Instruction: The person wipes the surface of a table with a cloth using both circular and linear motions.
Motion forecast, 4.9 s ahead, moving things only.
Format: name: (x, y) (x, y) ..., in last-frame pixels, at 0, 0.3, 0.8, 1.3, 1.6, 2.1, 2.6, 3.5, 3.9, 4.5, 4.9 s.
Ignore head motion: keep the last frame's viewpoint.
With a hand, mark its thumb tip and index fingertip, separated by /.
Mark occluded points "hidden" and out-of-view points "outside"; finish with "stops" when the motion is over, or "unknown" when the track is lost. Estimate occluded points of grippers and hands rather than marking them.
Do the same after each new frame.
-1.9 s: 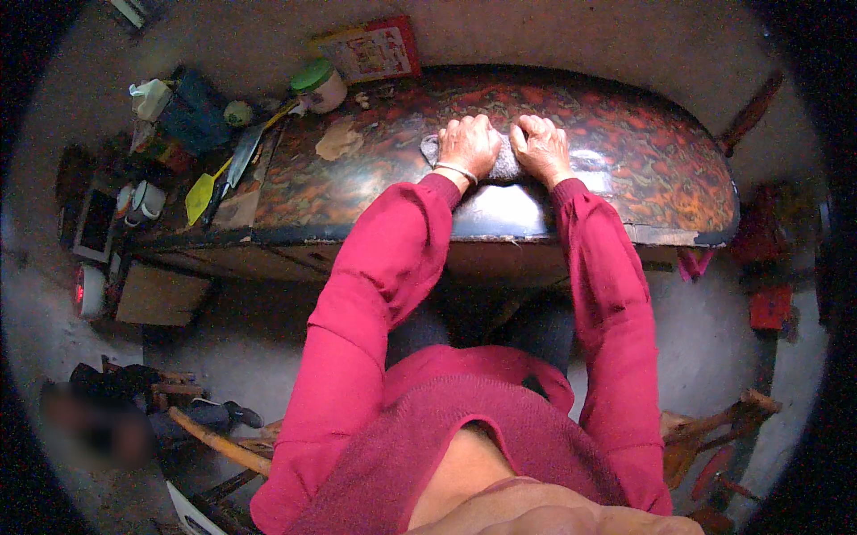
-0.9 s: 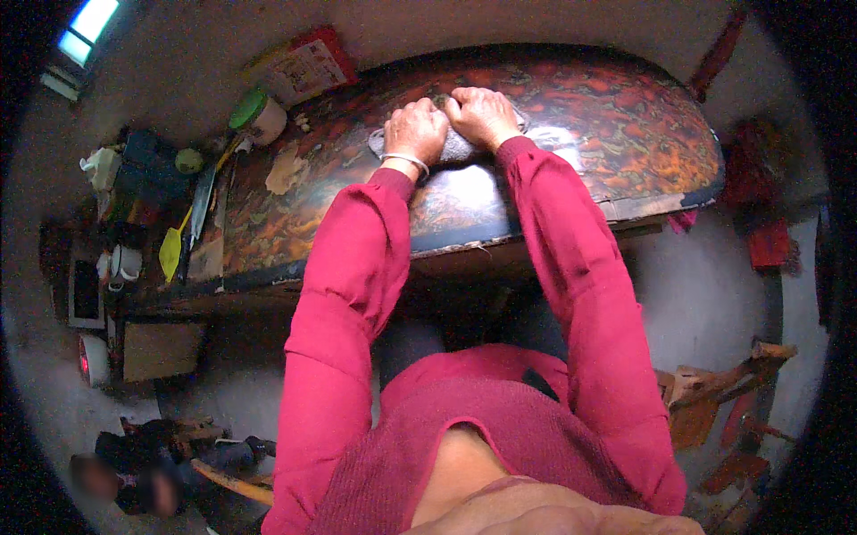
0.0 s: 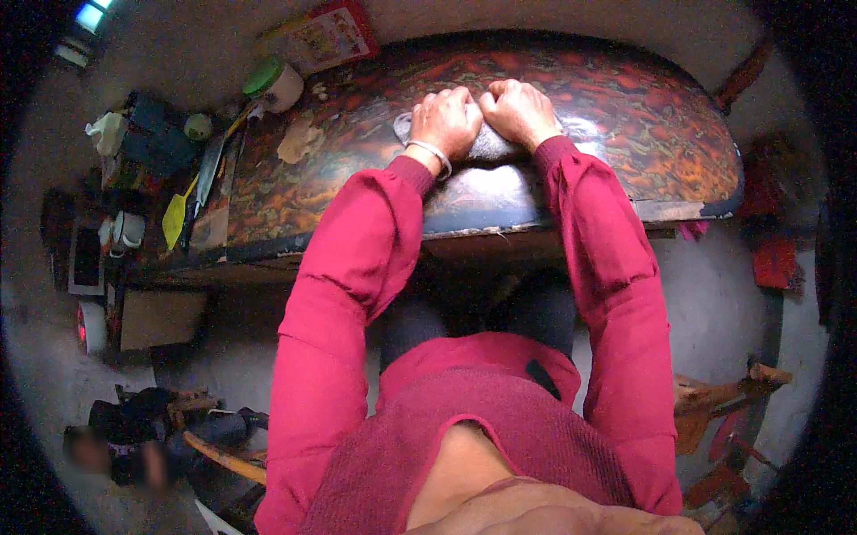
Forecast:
grey cloth: (487, 138) (486, 124) (495, 150) (497, 130) (497, 121) (502, 149) (485, 135) hidden hidden hidden hidden
left hand: (473, 106)/(464, 106) (471, 92)/(464, 93) (480, 123)/(469, 119) (484, 99)/(472, 97) (480, 93)/(471, 94) (489, 119)/(476, 114) (471, 101)/(459, 102) (472, 119)/(462, 118) (470, 98)/(460, 100) (480, 100)/(468, 102) (479, 107)/(468, 107)
right hand: (487, 95)/(492, 97) (492, 79)/(497, 84) (500, 108)/(506, 111) (502, 84)/(506, 87) (501, 78)/(508, 83) (512, 110)/(514, 112) (496, 87)/(500, 96) (500, 97)/(504, 99) (498, 80)/(499, 76) (510, 81)/(511, 81) (503, 98)/(504, 93)

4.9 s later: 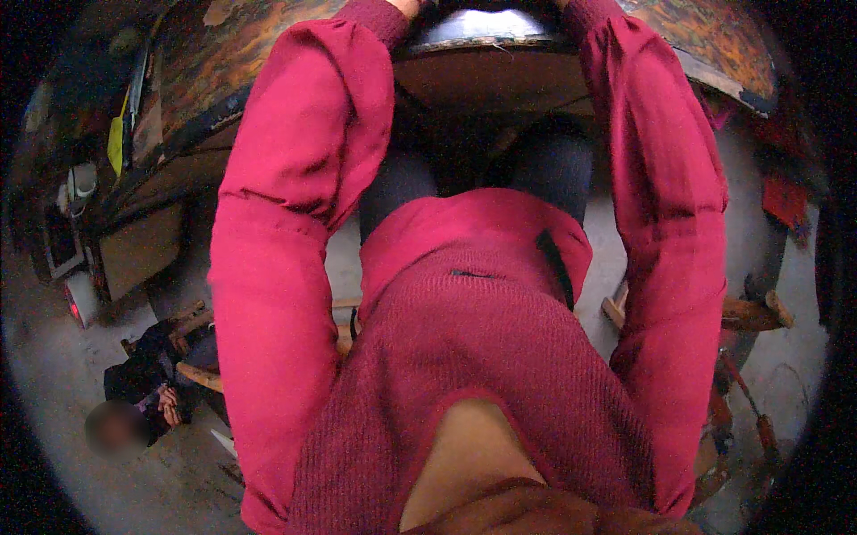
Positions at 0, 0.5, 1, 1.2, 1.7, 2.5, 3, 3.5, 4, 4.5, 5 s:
grey cloth: hidden hidden outside (501, 5) outside (511, 1) outside outside (500, 2) outside outside

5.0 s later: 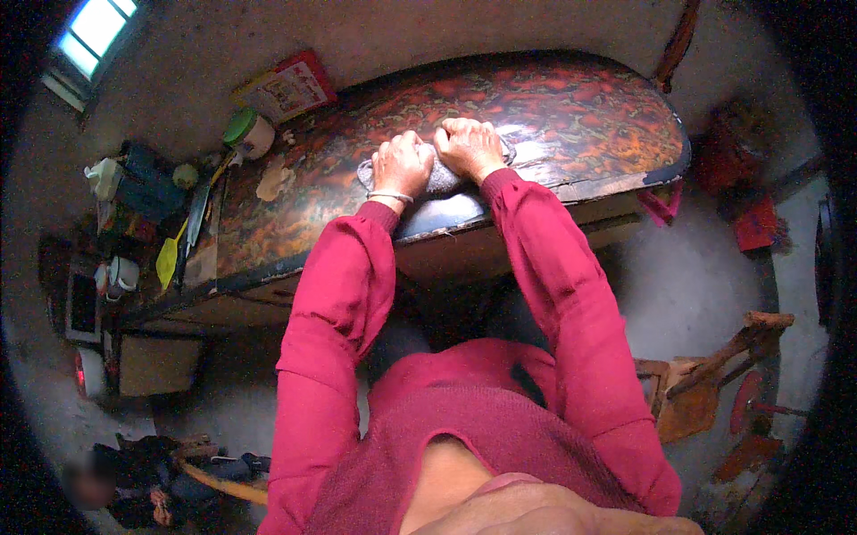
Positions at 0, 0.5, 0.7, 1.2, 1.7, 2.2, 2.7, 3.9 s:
grey cloth: (441, 173) (446, 179) (445, 164) (450, 169) (452, 184) (440, 157) (441, 190) (437, 193)
left hand: (427, 150)/(418, 147) (432, 155)/(423, 152) (431, 140)/(422, 138) (432, 144)/(424, 144) (437, 162)/(427, 158) (424, 133)/(417, 134) (426, 165)/(419, 164) (422, 169)/(415, 166)
right hand: (441, 130)/(448, 136) (443, 136)/(450, 139) (445, 120)/(450, 124) (450, 131)/(457, 134) (448, 142)/(453, 145) (440, 116)/(448, 123) (440, 147)/(448, 153) (435, 151)/(444, 156)

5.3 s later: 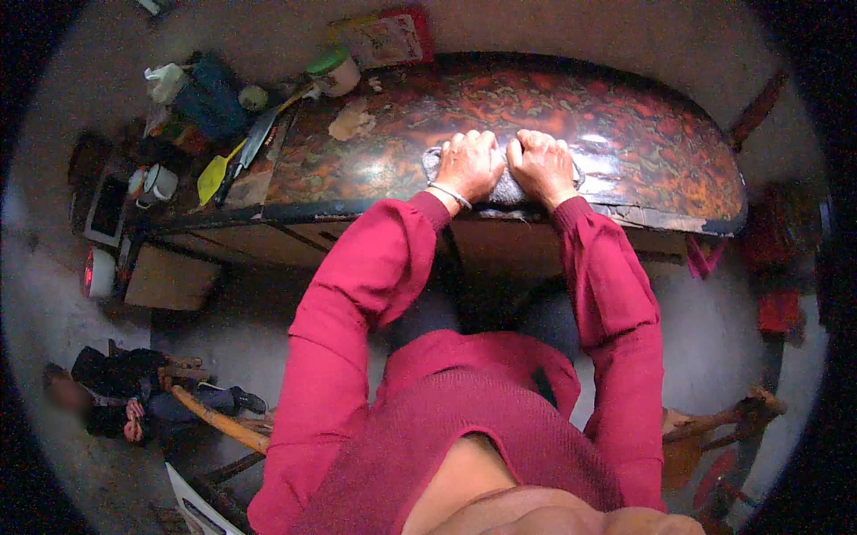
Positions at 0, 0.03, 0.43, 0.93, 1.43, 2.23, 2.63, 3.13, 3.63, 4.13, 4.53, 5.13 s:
grey cloth: (505, 182) (504, 183) (503, 159) (499, 150) (502, 180) (506, 153) (508, 172) (512, 142) (518, 164) (521, 165) (521, 141) (516, 171)
left hand: (495, 153)/(490, 149) (494, 154)/(489, 149) (495, 131)/(488, 127) (489, 122)/(482, 121) (495, 151)/(487, 146) (496, 126)/(488, 124) (501, 146)/(493, 141) (502, 115)/(495, 114) (505, 135)/(498, 134) (511, 136)/(502, 133) (510, 113)/(500, 112) (509, 145)/(500, 140)
right hand: (514, 141)/(520, 148) (513, 141)/(519, 148) (511, 118)/(518, 123) (510, 113)/(514, 120) (514, 138)/(519, 145) (517, 116)/(523, 123) (519, 132)/(524, 139) (522, 103)/(527, 111) (528, 126)/(532, 131) (530, 123)/(533, 128) (531, 102)/(535, 109) (529, 130)/(534, 137)

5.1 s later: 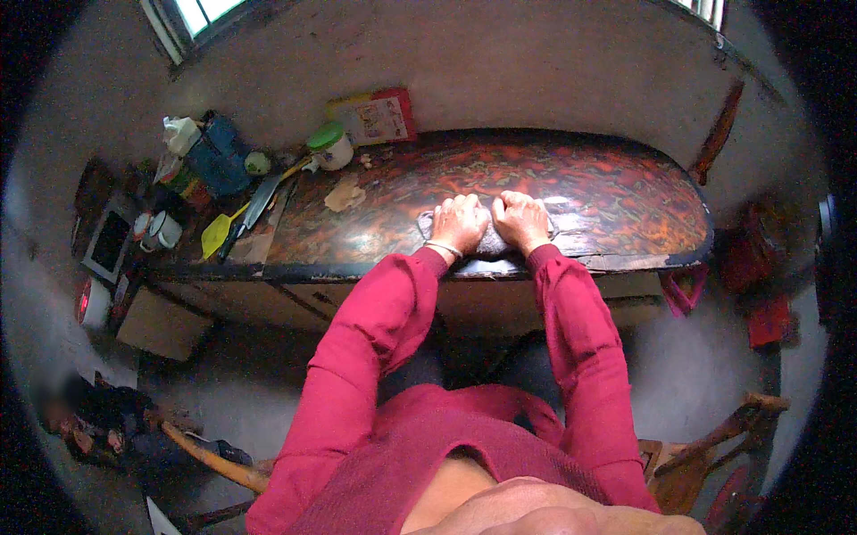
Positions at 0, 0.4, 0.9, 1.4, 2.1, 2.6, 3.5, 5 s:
grey cloth: (490, 237) (490, 226) (490, 213) (493, 238) (498, 213) (500, 238) (504, 215) (504, 228)
left hand: (482, 214)/(475, 210) (483, 203)/(475, 200) (482, 191)/(475, 189) (484, 215)/(477, 212) (486, 188)/(479, 188) (491, 214)/(482, 212) (493, 193)/(484, 193) (494, 206)/(485, 204)
right hand: (500, 199)/(505, 205) (497, 188)/(501, 195) (500, 178)/(504, 184) (500, 202)/(504, 204) (505, 178)/(511, 185) (507, 200)/(512, 208) (510, 180)/(516, 187) (512, 194)/(518, 203)

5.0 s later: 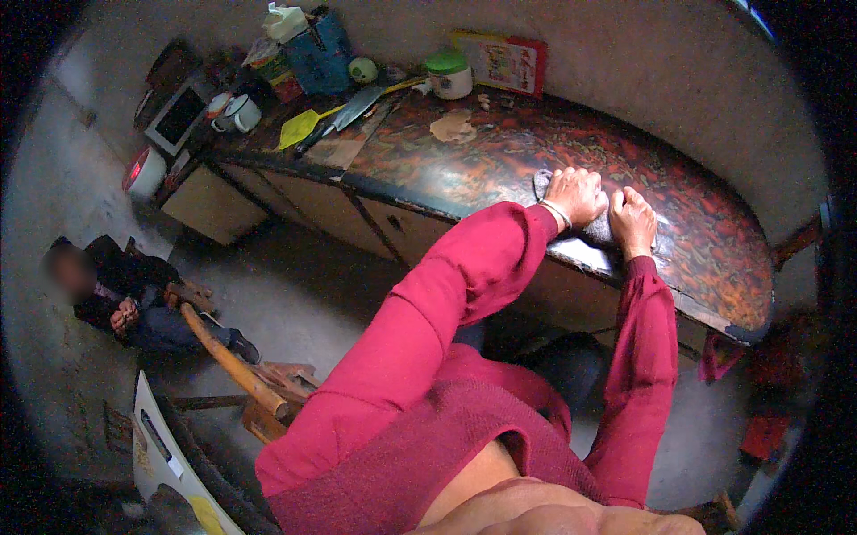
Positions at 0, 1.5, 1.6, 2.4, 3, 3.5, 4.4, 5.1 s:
right hand: (621, 191)/(623, 202) (618, 200)/(620, 205) (619, 198)/(621, 203) (623, 191)/(624, 197) (616, 195)/(617, 195) (620, 177)/(621, 184) (611, 184)/(611, 190) (613, 196)/(615, 202)

